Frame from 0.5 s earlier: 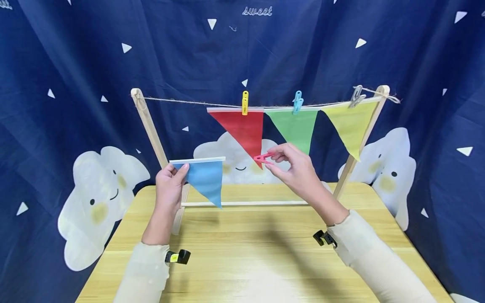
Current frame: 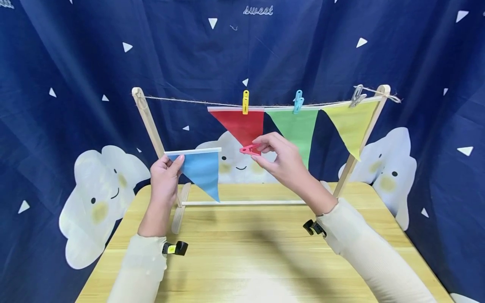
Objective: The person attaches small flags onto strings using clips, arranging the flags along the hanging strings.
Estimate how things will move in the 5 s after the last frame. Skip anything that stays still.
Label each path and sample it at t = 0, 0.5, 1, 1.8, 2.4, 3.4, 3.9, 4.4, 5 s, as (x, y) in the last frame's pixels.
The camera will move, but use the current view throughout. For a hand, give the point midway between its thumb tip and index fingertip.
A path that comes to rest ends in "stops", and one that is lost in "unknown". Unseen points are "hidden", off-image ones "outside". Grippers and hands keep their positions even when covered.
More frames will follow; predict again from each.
blue triangular flag: (202, 168) (193, 162) (186, 157) (188, 144) (190, 136) (187, 128) stops
red plastic clip: (249, 151) (238, 143) (219, 132) (204, 103) (198, 96) (193, 98) (191, 100) stops
left hand: (181, 154) (170, 146) (164, 139) (165, 122) (166, 112) (163, 104) stops
right hand: (251, 151) (240, 143) (220, 132) (203, 103) (197, 91) (190, 91) (185, 93) (186, 96) (183, 96)

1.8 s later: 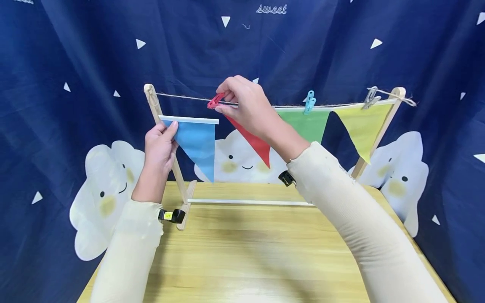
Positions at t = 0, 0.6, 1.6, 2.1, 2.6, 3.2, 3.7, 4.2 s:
blue triangular flag: (197, 141) (199, 134) (196, 126) (196, 126) (197, 125) (197, 126) (199, 126) (201, 125)
red plastic clip: (216, 101) (210, 94) (204, 96) (202, 98) (202, 100) (199, 99) stops
left hand: (175, 119) (176, 110) (174, 102) (173, 100) (174, 100) (174, 102) (174, 105) (170, 111)
right hand: (215, 102) (209, 89) (201, 89) (197, 91) (197, 94) (194, 94) (193, 91) (199, 85)

